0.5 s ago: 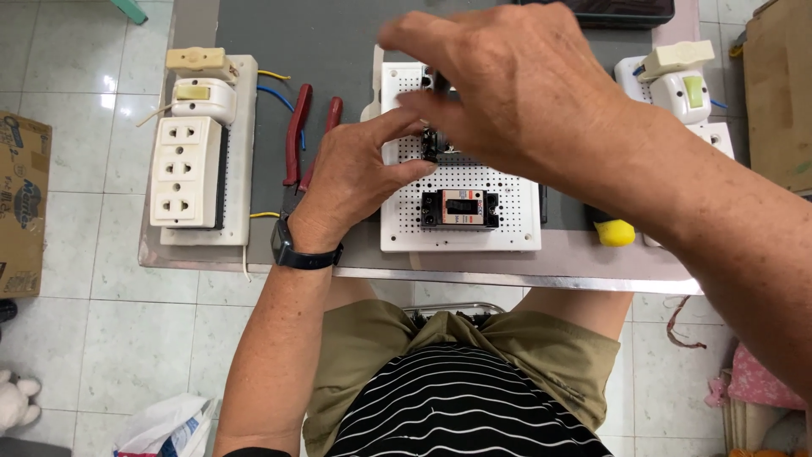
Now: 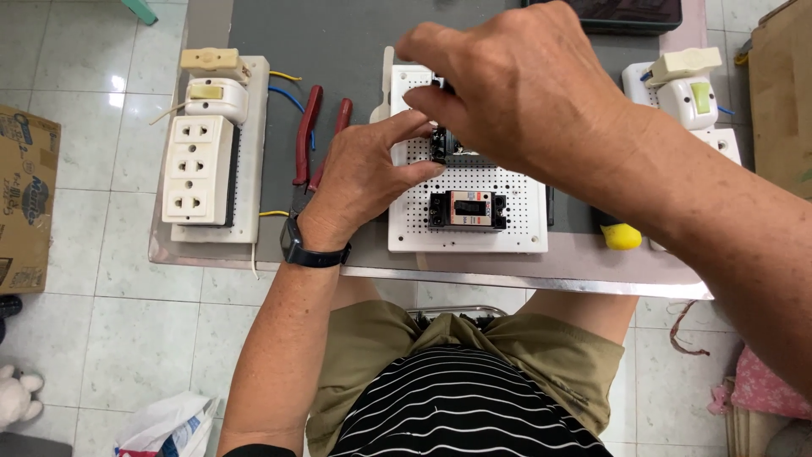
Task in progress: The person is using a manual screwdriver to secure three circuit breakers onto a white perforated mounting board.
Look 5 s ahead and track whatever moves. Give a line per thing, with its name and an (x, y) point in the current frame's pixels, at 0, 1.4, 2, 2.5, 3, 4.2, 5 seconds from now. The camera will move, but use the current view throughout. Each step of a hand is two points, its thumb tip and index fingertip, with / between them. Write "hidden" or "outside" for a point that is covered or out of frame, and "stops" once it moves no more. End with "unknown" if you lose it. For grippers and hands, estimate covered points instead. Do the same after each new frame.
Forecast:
right hand: (419, 84)/(416, 51) (420, 86)/(429, 51) (450, 90)/(407, 40) (431, 81)/(426, 51) (454, 79)/(414, 43) (434, 79)/(427, 26) (458, 84)/(414, 39)

